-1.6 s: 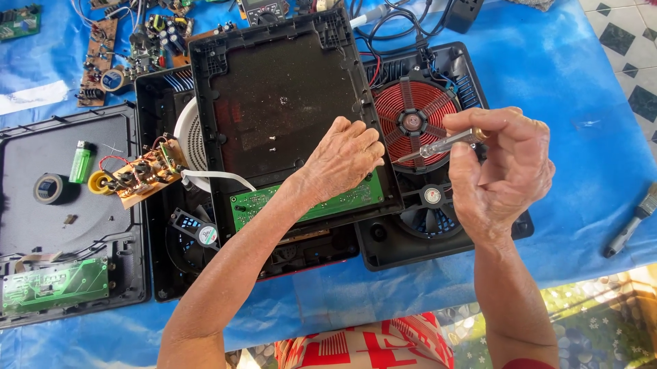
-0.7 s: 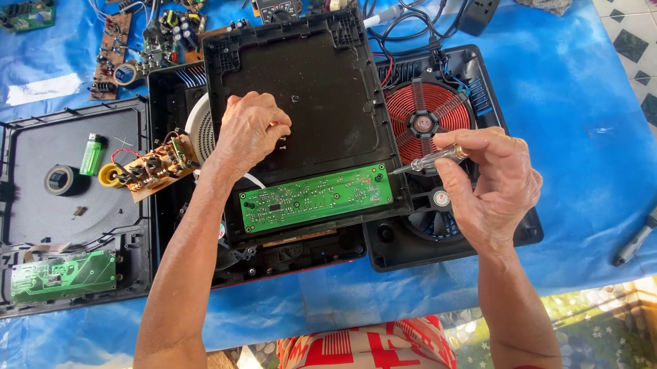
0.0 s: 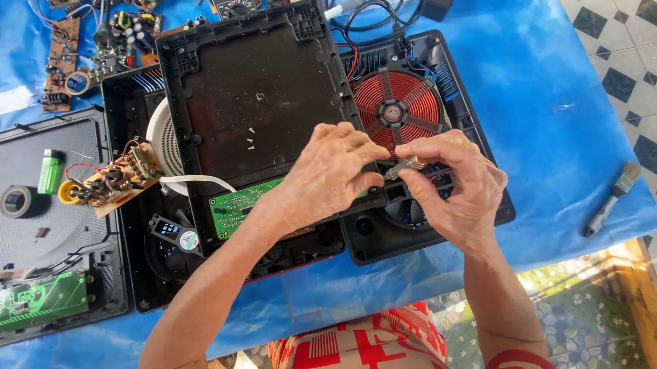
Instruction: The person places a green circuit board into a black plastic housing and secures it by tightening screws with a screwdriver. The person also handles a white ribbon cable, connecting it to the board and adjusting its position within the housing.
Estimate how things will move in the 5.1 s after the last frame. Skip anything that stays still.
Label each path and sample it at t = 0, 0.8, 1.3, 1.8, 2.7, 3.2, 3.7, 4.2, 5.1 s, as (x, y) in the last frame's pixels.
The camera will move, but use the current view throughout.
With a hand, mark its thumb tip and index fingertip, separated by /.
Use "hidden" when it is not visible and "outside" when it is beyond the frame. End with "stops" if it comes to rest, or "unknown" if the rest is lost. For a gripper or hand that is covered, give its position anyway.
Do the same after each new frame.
clear-handled tester screwdriver: (402, 167) (392, 173) (388, 168) (379, 172) (377, 172) (372, 167) (376, 173) (384, 180) (414, 168)
left hand: (384, 183)/(387, 155) (381, 186)/(375, 184) (374, 185)/(377, 177) (373, 176)/(379, 159) (376, 180)/(367, 180) (380, 178)/(360, 187) (379, 190)/(362, 188) (364, 189)/(359, 190) (371, 181)/(366, 189)
right hand: (401, 162)/(413, 153) (385, 171)/(397, 159) (378, 164)/(394, 153) (371, 177)/(379, 160) (370, 175)/(371, 149) (360, 168)/(361, 147) (360, 175)/(365, 156) (367, 182)/(392, 157) (399, 167)/(420, 138)

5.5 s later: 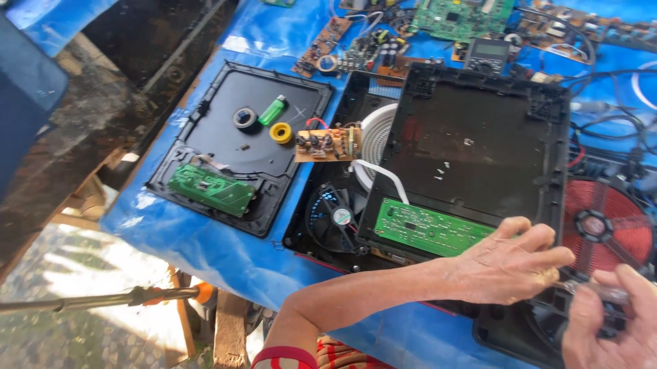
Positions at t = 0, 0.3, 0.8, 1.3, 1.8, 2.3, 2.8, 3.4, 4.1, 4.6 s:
clear-handled tester screwdriver: (597, 291) (592, 290) (601, 292) (599, 289) (597, 291) outside (624, 303) outside (616, 331) (609, 335)
left hand: (548, 269)/(536, 275) (544, 271)/(527, 276) (549, 271)/(541, 270) (547, 265)/(536, 273) (543, 265)/(529, 274) (551, 265)/(537, 263) (441, 144)/(437, 162) (450, 141)/(443, 155) (444, 270)/(449, 224) (436, 246)/(445, 231)
right hand: (588, 282)/(621, 271) (581, 279)/(622, 277) (585, 281)/(635, 273) (589, 285)/(642, 282) (587, 286)/(619, 279) outside (621, 300)/outside outside (594, 315)/(641, 326) (585, 325)/(626, 332)

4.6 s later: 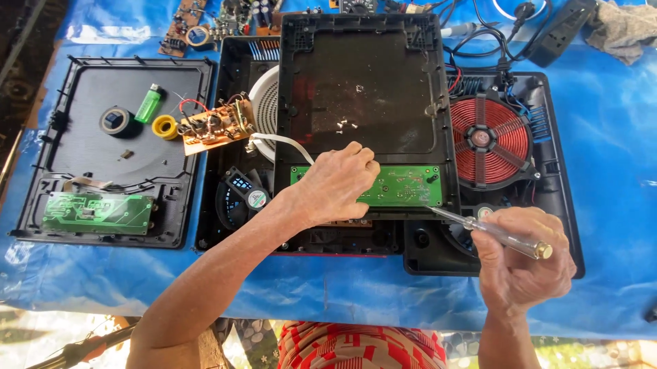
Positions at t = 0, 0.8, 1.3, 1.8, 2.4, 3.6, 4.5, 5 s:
clear-handled tester screwdriver: (495, 232) (580, 251) (606, 249) (399, 195) (384, 189) (358, 168) (363, 150) (352, 160)
left hand: (354, 198)/(358, 182) (360, 205)/(375, 171) (365, 180)/(378, 149) (347, 178)/(361, 173) (356, 185)/(362, 184) (348, 179)/(352, 183) (358, 170)/(353, 176) (352, 174)/(346, 180)
right hand: (476, 230)/(506, 225) (583, 247)/(606, 258) (611, 248)/(639, 258) (383, 197)/(397, 184) (368, 188)/(381, 182) (345, 174)/(350, 156) (350, 162)/(351, 137) (340, 168)/(336, 128)

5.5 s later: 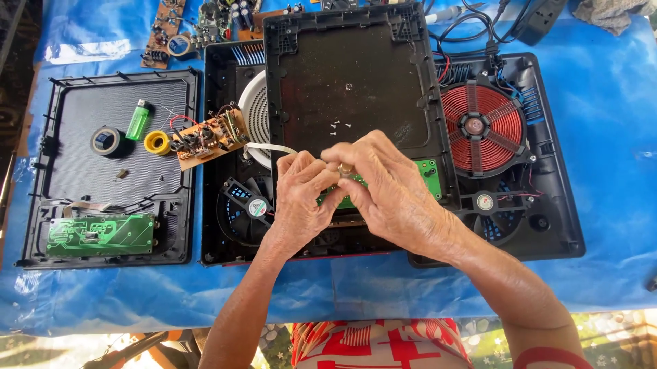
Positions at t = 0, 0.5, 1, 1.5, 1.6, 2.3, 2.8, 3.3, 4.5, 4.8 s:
clear-handled tester screwdriver: (344, 170) hidden hidden hidden hidden (423, 157) (440, 152) (435, 178) (425, 178) (423, 181)
left hand: (349, 179)/(337, 192) (346, 183)/(337, 194) (347, 186)/(337, 189) (343, 191)/(336, 198) (345, 190)/(335, 197) (344, 174)/(337, 178) (341, 133)/(340, 134) (388, 179)/(392, 164) (403, 184)/(401, 185) (399, 187)/(395, 187)
right hand: (337, 178)/(327, 155) (338, 176)/(319, 153) (334, 183)/(318, 162) (341, 183)/(323, 168) (333, 185)/(323, 166) (431, 156)/(454, 133) (450, 153)/(473, 132) (430, 176)/(450, 163) (411, 181)/(418, 163) (413, 182)/(427, 162)

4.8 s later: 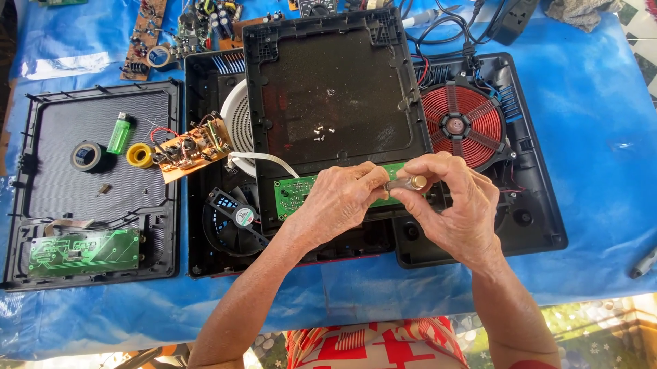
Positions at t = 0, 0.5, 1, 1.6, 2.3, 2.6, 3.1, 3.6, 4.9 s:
clear-handled tester screwdriver: (406, 183) (410, 179) hidden hidden (396, 166) (401, 171) (478, 180) (494, 185) (559, 168)
left hand: (384, 190)/(380, 190) (386, 189)/(379, 193) (369, 185)/(372, 189) (390, 184)/(388, 183) (392, 187)/(374, 187) (383, 187)/(370, 189) (342, 133)/(338, 138) (327, 118)/(325, 138) (332, 257)/(329, 252)
right hand: (397, 185)/(408, 165) (394, 180)/(420, 168) (373, 178)/(377, 158) (392, 167)/(392, 148) (384, 169)/(393, 151) (384, 172)/(399, 156) (487, 197)/(524, 192) (501, 193)/(534, 189) (562, 179)/(574, 176)

